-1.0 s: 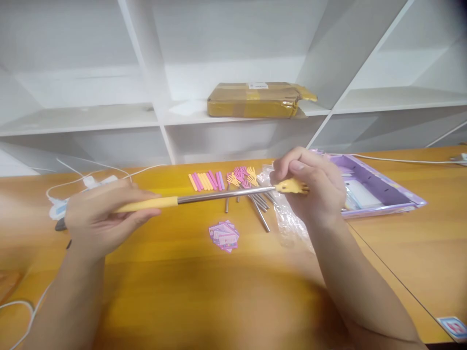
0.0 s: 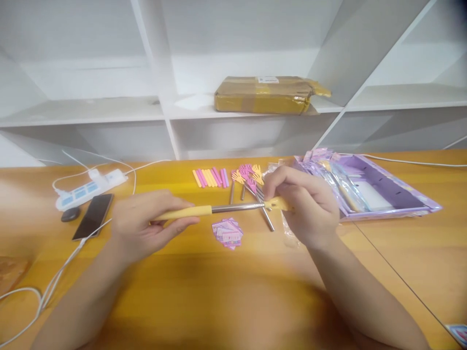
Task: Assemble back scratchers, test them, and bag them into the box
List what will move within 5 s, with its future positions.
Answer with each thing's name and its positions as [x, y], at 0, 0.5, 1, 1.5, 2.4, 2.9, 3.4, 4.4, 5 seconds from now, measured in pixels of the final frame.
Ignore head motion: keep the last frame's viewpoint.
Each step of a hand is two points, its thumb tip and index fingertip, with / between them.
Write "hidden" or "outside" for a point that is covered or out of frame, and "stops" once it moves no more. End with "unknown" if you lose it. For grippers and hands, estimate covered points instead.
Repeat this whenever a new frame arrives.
telescopic back scratcher with yellow claw: [244, 207] [239, 216] [222, 202] [215, 195] [214, 203] [215, 187] [235, 160] [248, 154] [252, 149]
yellow handle sleeve: [184, 212] [197, 219] [178, 200] [198, 195] [179, 206] hidden hidden [107, 158] [110, 156]
left hand: [192, 218]/[190, 211] [209, 225]/[202, 216] [189, 205]/[185, 200] [193, 202]/[196, 199] [201, 208]/[198, 212] [184, 196]/[189, 191] [149, 176]/[152, 173] [129, 159]/[106, 165] [133, 157]/[107, 167]
right hand: [278, 186]/[270, 203] [268, 199]/[260, 215] [241, 201]/[236, 194] [227, 199]/[226, 192] [220, 204]/[221, 207] [246, 184]/[237, 186] [329, 142]/[310, 146] [369, 142]/[366, 142] [368, 145]/[374, 144]

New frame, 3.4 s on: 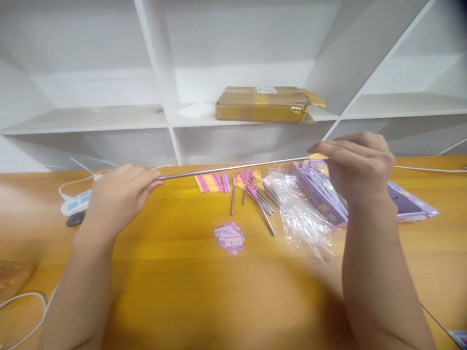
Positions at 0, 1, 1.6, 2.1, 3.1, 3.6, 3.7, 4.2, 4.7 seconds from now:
telescopic back scratcher with yellow claw: [237, 167] [250, 161] [253, 156] [239, 169] [225, 210] [225, 212] [227, 211] [228, 209] [249, 177]
yellow handle sleeve: hidden [117, 165] [119, 163] [148, 177] hidden hidden hidden hidden hidden
left hand: [156, 181]/[158, 179] [138, 165]/[116, 171] [141, 163]/[116, 172] [164, 179]/[141, 188] [218, 214]/[204, 220] [218, 215]/[210, 218] [219, 216]/[211, 217] [204, 211]/[212, 210] [155, 180]/[162, 182]
right hand: [326, 150]/[308, 154] [364, 150]/[362, 150] [363, 152]/[369, 151] [306, 158]/[311, 166] [240, 202]/[241, 207] [237, 209]/[237, 214] [238, 209]/[239, 215] [249, 207]/[244, 212] [319, 160]/[330, 180]

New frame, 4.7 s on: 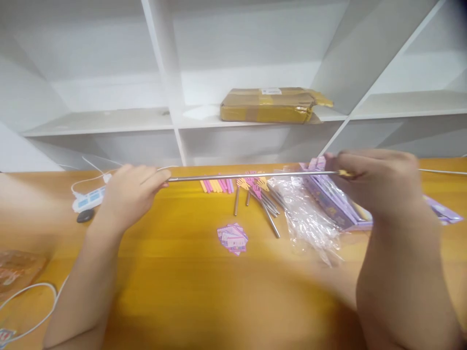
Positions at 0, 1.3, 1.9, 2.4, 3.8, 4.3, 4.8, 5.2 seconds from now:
telescopic back scratcher with yellow claw: [252, 175] [282, 169] [234, 204] [229, 214] [255, 163] [253, 158] [245, 173] [221, 206]
yellow handle sleeve: hidden hidden hidden hidden hidden [133, 160] [171, 182] [206, 209]
right hand: [324, 158]/[337, 178] [400, 139]/[413, 161] [258, 199]/[254, 206] [238, 209]/[239, 216] [382, 139]/[386, 165] [361, 151]/[371, 157] [310, 155]/[320, 166] [236, 206]/[234, 204]

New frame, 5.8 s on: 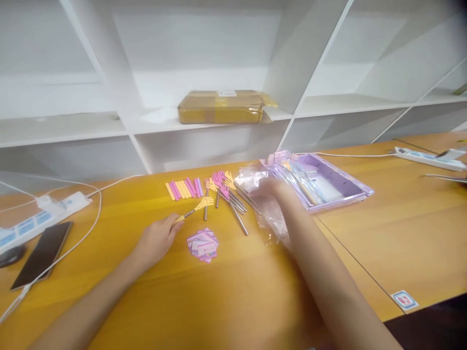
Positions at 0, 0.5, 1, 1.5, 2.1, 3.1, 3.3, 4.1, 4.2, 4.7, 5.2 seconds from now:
telescopic back scratcher with yellow claw: [191, 212] [188, 203] [190, 209] [187, 214] [220, 197] [193, 236] [193, 233] [195, 203] [195, 205] [193, 212] [180, 215]
yellow handle sleeve: [177, 221] [177, 215] [184, 219] [182, 227] [219, 227] hidden hidden hidden hidden hidden [201, 219]
clear plastic bag: hidden [268, 193] [192, 190] [180, 205] [132, 196] [128, 214] [131, 215] [89, 217] [93, 217] [97, 204] [97, 193]
left hand: [181, 221]/[180, 225] [177, 222]/[191, 217] [185, 227]/[200, 227] [190, 231]/[198, 245] [150, 209]/[153, 218] [152, 213]/[165, 200] [162, 212]/[162, 201] [144, 207]/[142, 198] [144, 208]/[144, 198] [158, 213]/[154, 210] [159, 214]/[159, 211]
right hand: [250, 195]/[263, 193] [272, 172]/[274, 180] [197, 196]/[197, 200] [198, 191]/[202, 202] [212, 179]/[213, 194] [199, 216]/[184, 216] [192, 218]/[185, 214] [195, 202]/[203, 211] [194, 204]/[202, 211] [188, 217]/[198, 215] [181, 228]/[199, 215]

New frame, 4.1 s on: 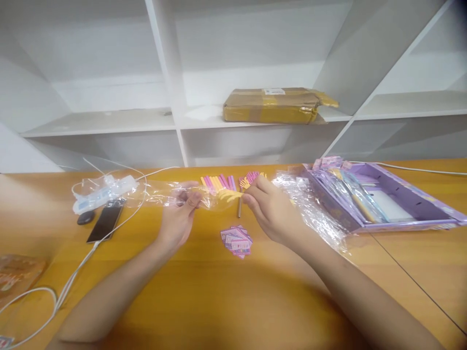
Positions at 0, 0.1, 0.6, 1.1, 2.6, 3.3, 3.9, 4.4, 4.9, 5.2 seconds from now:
telescopic back scratcher with yellow claw: [242, 196] [243, 198] [240, 205] [227, 205] [189, 184] [187, 178] [201, 190] [201, 192] [199, 200] [209, 206]
yellow handle sleeve: hidden hidden hidden [248, 213] [206, 204] [202, 195] [217, 210] [217, 211] [218, 219] [225, 233]
clear plastic bag: [157, 193] [160, 194] [162, 184] [163, 174] [184, 181] [185, 178] [196, 185] [192, 183] [189, 189] [201, 196]
left hand: [200, 192]/[195, 185] [200, 193]/[197, 185] [210, 200]/[204, 197] [211, 201]/[208, 198] [227, 214]/[230, 215] [220, 206]/[221, 210] [232, 233]/[231, 224] [236, 234]/[232, 229] [232, 236]/[228, 239] [231, 253]/[223, 271]
right hand: [245, 195]/[248, 206] [243, 197]/[247, 205] [236, 208]/[242, 209] [230, 217]/[245, 209] [227, 228]/[223, 209] [232, 224]/[231, 217] [229, 225]/[231, 224] [226, 225]/[231, 219] [227, 229]/[243, 239] [229, 245]/[231, 267]

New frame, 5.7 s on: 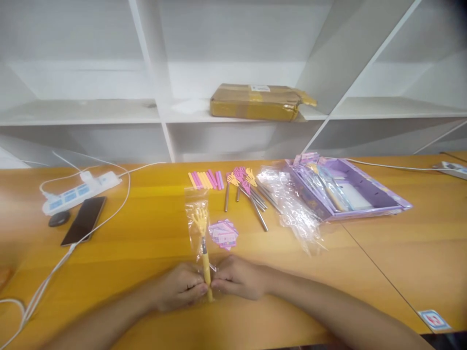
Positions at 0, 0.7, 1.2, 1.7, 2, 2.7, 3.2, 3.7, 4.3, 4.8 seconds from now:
telescopic back scratcher with yellow claw: [204, 248] [203, 255] [203, 259] [196, 271] [196, 273] [196, 274] [194, 278] [195, 279] [193, 280] [196, 272]
yellow handle sleeve: [208, 276] [207, 278] [206, 289] [206, 303] [207, 304] [208, 302] [207, 307] [208, 308] [208, 308] [207, 299]
clear plastic bag: [202, 241] [200, 247] [203, 255] [198, 271] [197, 271] [198, 274] [194, 277] [195, 279] [194, 280] [198, 272]
left hand: [208, 291]/[194, 306] [209, 292]/[213, 297] [186, 236]/[178, 221] [181, 231]/[179, 219] [175, 227]/[173, 213] [177, 225]/[176, 228] [170, 220]/[170, 236] [172, 222]/[178, 219] [170, 225]/[171, 227] [175, 225]/[172, 224]
right hand: [214, 291]/[230, 294] [210, 287]/[210, 288] [210, 294]/[212, 293] [210, 307]/[214, 304] [210, 307]/[216, 303] [212, 306]/[219, 303] [212, 307]/[220, 307] [212, 308]/[219, 309] [212, 308]/[221, 307] [211, 302]/[221, 302]

